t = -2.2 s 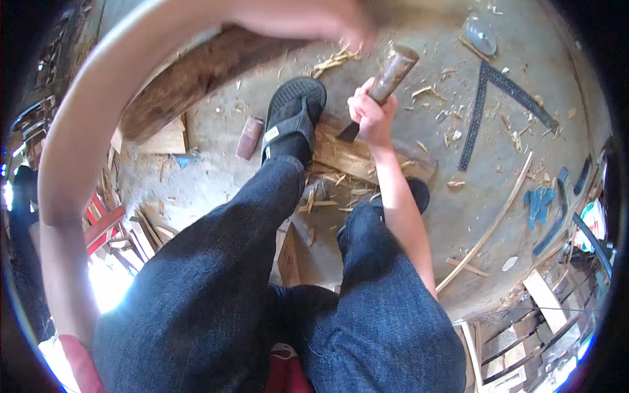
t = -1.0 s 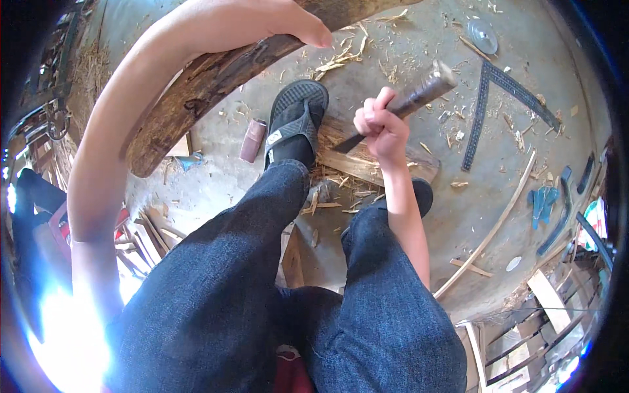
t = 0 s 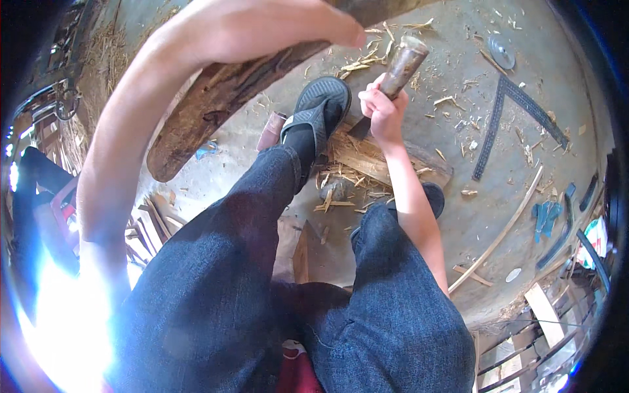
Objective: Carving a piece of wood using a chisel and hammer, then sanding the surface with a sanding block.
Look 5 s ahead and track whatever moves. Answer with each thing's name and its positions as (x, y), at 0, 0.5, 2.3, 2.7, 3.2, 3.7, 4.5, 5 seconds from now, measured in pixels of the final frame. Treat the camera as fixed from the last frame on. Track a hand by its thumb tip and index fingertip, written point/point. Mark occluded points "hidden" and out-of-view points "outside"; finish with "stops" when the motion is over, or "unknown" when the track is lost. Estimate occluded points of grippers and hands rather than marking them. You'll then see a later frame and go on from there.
rough wooden club used as a mallet: (270, 61) (272, 10) (292, 56) (232, 49) (288, 73) (325, 61) stops
chisel with wooden handle: (387, 90) (380, 88) (377, 92) (384, 117) (451, 243) (409, 201) (301, 125) (289, 134)
left hand: (391, 32)/outside (477, 17)/outside (344, 55)/(370, 5) outside (273, 98)/(277, 58) (370, 205)/(390, 162) (321, 128)/(326, 127) (275, 110)/(283, 112)
right hand: (363, 89)/(371, 95) (356, 89)/(365, 93) (358, 88)/(369, 96) (358, 120)/(370, 122) (462, 237)/(455, 243) (381, 196)/(386, 200) (334, 191)/(327, 180) (399, 171)/(418, 131)

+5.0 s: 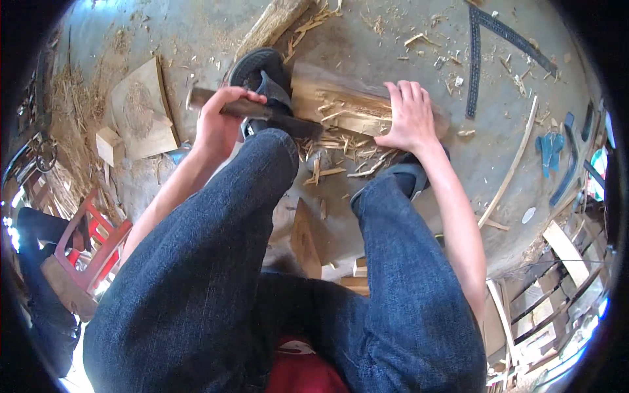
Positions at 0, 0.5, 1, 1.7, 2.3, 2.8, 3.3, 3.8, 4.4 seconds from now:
chisel with wooden handle: (254, 112) (259, 114) (258, 111) (261, 112) (262, 109) (273, 103) hidden hidden hidden
wooden slab with carved groove: (366, 106) (436, 63) (441, 8) (455, 12) (400, 64) (389, 56) (484, 263) (421, 314) (458, 347)
left hand: (232, 91)/(241, 91) (246, 98)/(253, 97) (242, 92)/(252, 95) (245, 88)/(255, 93) (247, 87)/(257, 93) (264, 94)/(254, 101) (275, 65)/(281, 71) (167, 42)/(197, 38) (66, 166)/(73, 141)
right hand: (384, 126)/(394, 78) (452, 80)/(462, 61) (453, 58)/(462, 43) (452, 67)/(461, 48) (443, 88)/(443, 71) (403, 126)/(442, 87) (462, 252)/(509, 219) (392, 306)/(391, 284) (384, 337)/(415, 307)

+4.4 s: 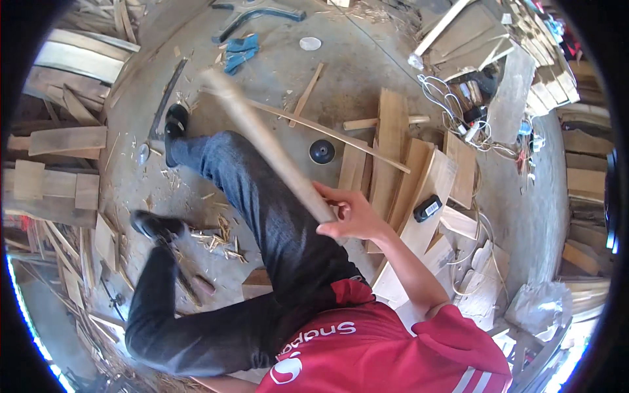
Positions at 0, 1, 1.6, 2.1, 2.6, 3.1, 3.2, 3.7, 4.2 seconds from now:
wooden slab with carved groove: (270, 147) (255, 254) (232, 273) (254, 244) (282, 225) (273, 220) (264, 221) (268, 219) (274, 217)
round black and yellow sanding pad: (321, 151) (335, 146) (278, 116) (254, 222) (243, 249) (232, 241) (229, 241) (233, 238) (247, 238)
left hand: (151, 346)/(151, 340) (253, 265)/(240, 258) (248, 311)/(224, 283) (259, 269)/(235, 241) (267, 257)/(248, 239) (250, 240)/(239, 226) (253, 240)/(233, 228) (258, 235)/(235, 214) (263, 232)/(250, 215)
right hand: (319, 231)/(313, 188) (334, 152)/(343, 143) (284, 123)/(283, 107) (268, 222)/(255, 208) (268, 165)/(275, 163) (255, 126)/(247, 147) (228, 136)/(235, 148) (210, 152)/(225, 155) (223, 150)/(234, 159)

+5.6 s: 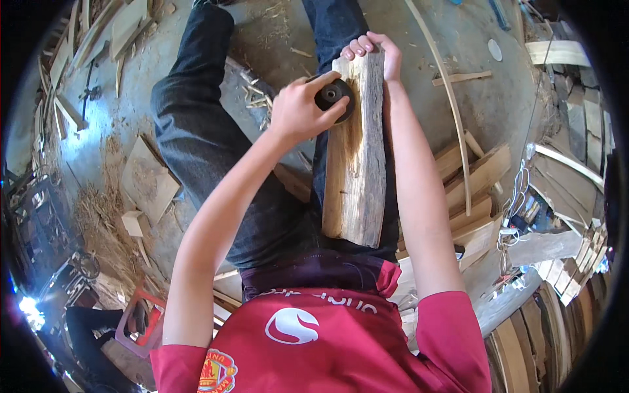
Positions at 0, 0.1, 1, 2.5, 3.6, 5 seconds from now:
wooden slab with carved groove: (355, 149) (354, 149) (355, 145) (363, 149) (351, 147) (374, 148)
round black and yellow sanding pad: (333, 99) (332, 112) (335, 133) (345, 101) (320, 96) (339, 83)
left hand: (343, 107)/(333, 83) (344, 126)/(337, 99) (343, 131)/(342, 102) (353, 113)/(346, 87) (334, 103)/(319, 81) (357, 90)/(335, 60)
right hand: (370, 32)/(371, 49) (373, 35)/(374, 52) (367, 36)/(370, 52) (386, 39)/(383, 54) (360, 34)/(361, 50) (405, 41)/(404, 56)

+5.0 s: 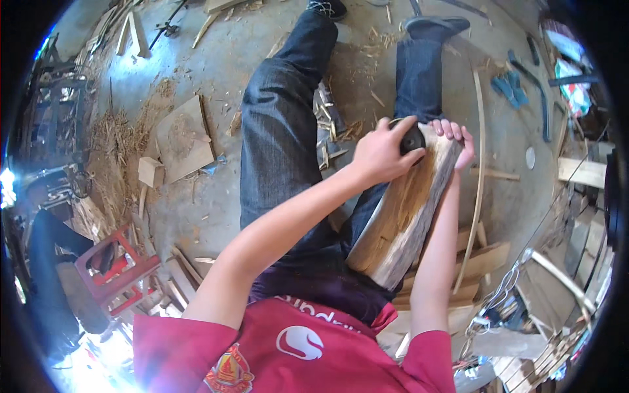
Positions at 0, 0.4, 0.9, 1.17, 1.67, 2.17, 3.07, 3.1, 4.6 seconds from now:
wooden slab with carved groove: (408, 204) (425, 189) (466, 201) (437, 205) (399, 208) (407, 242) (418, 217) stops
round black and yellow sanding pad: (407, 140) (345, 152) (364, 174) (350, 105) (368, 116) (392, 149) (399, 185) (402, 185) (388, 250)
left hand: (419, 152)/(411, 118) (356, 153)/(346, 129) (361, 155)/(373, 167) (331, 92)/(371, 91) (366, 104)/(369, 108) (402, 146)/(380, 134) (405, 195)/(403, 160) (405, 199)/(403, 164) (396, 250)/(393, 222)
right hand: (469, 126)/(463, 138) (463, 78)/(465, 99) (588, 231)/(581, 216) (497, 366)/(486, 356) (432, 280)/(426, 268) (428, 223)/(418, 225) (470, 204)/(455, 218) (470, 206)/(456, 220) (463, 201)/(453, 217)

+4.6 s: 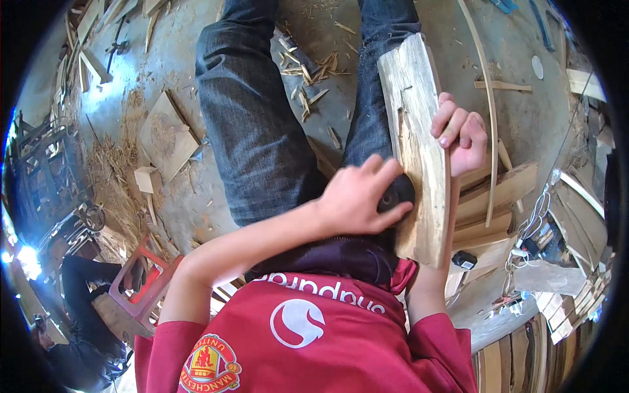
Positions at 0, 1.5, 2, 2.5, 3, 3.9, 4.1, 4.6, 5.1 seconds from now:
round black and yellow sanding pad: (395, 195) (377, 113) (377, 112) (378, 102) (401, 177) (395, 200) (384, 138) (379, 129) (400, 194)
left hand: (405, 194)/(394, 161) (391, 126)/(375, 98) (394, 122)/(372, 94) (395, 124)/(375, 94) (411, 177)/(395, 145) (404, 218)/(404, 179) (398, 161)/(389, 128) (395, 141)/(373, 114) (410, 193)/(395, 162)
right hand: (473, 121)/(465, 143) (461, 115)/(458, 142) (461, 114)/(458, 141) (463, 116)/(459, 143) (474, 119)/(465, 144) (470, 117)/(462, 143) (470, 116)/(462, 141) (466, 113)/(459, 140) (472, 119)/(462, 143)

